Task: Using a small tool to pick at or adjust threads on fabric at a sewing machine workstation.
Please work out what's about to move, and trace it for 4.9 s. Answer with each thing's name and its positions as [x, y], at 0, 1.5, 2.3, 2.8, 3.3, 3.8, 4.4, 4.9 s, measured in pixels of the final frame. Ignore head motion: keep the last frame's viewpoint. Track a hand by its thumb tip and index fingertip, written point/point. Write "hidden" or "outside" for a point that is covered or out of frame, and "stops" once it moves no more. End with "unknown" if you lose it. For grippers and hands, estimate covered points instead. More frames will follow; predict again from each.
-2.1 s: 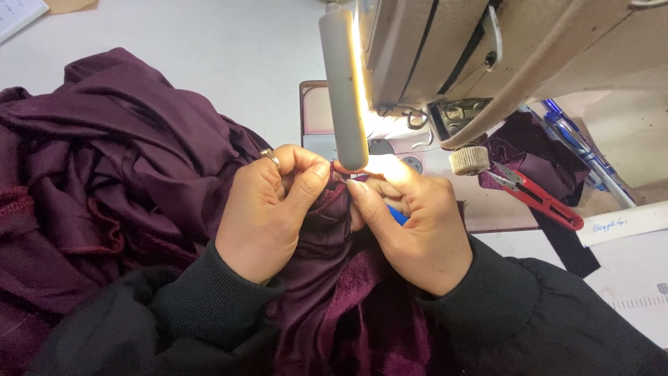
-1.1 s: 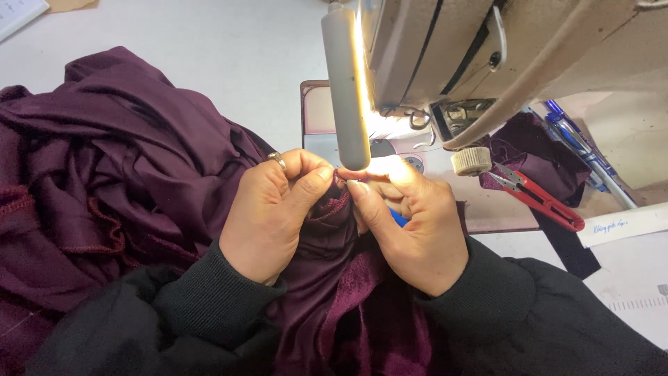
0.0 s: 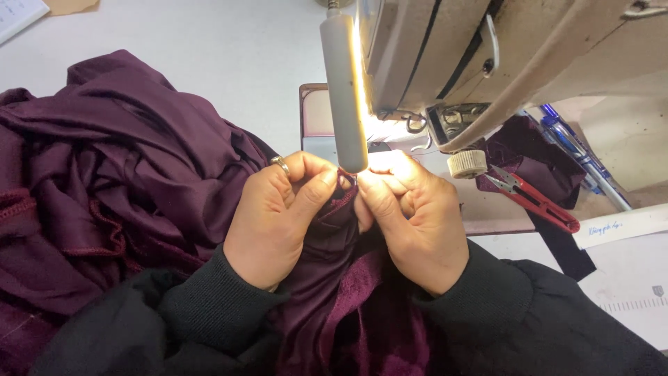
blue-handled seam ripper: [378, 201] hidden [401, 218] [401, 219] [401, 222] [400, 223] [398, 209] [388, 197]
left hand: [332, 173]/[342, 189] [326, 173]/[331, 189] [330, 177]/[332, 192] [329, 179]/[332, 198] [333, 180]/[335, 196] [341, 185]/[341, 203] [333, 183]/[340, 189] [335, 191]/[336, 203]
right hand: [364, 180]/[361, 186] [357, 191]/[343, 173] [354, 189]/[343, 177] [356, 191]/[345, 179] [356, 192]/[348, 182] [358, 193]/[358, 192] [353, 183]/[360, 180] [352, 187]/[356, 191]

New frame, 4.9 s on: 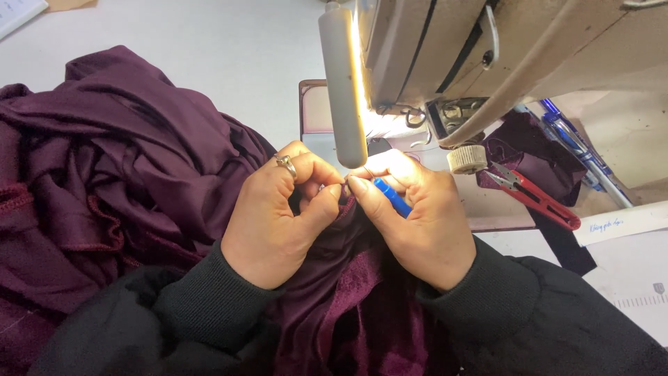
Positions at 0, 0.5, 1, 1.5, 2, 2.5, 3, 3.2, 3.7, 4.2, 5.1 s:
blue-handled seam ripper: [389, 195] [395, 206] [401, 217] [402, 216] [404, 219] [404, 219] [403, 219] [402, 218] stops
left hand: [336, 189]/[337, 201] [322, 175]/[337, 182] [327, 176]/[337, 184] [331, 178]/[341, 184] [332, 177]/[338, 184] [332, 177]/[336, 188] [331, 178]/[335, 189] [331, 178]/[335, 191] [333, 177]/[334, 188] [332, 177]/[334, 190] [341, 184]/[340, 197]
right hand: [353, 185]/[357, 189] [357, 191]/[339, 171] [356, 188]/[341, 168] [358, 187]/[343, 170] [359, 189]/[344, 172] [358, 191]/[343, 171] [358, 190]/[342, 171] [358, 191]/[345, 170] [358, 192]/[346, 174] [359, 193]/[346, 173] [356, 190]/[349, 187]

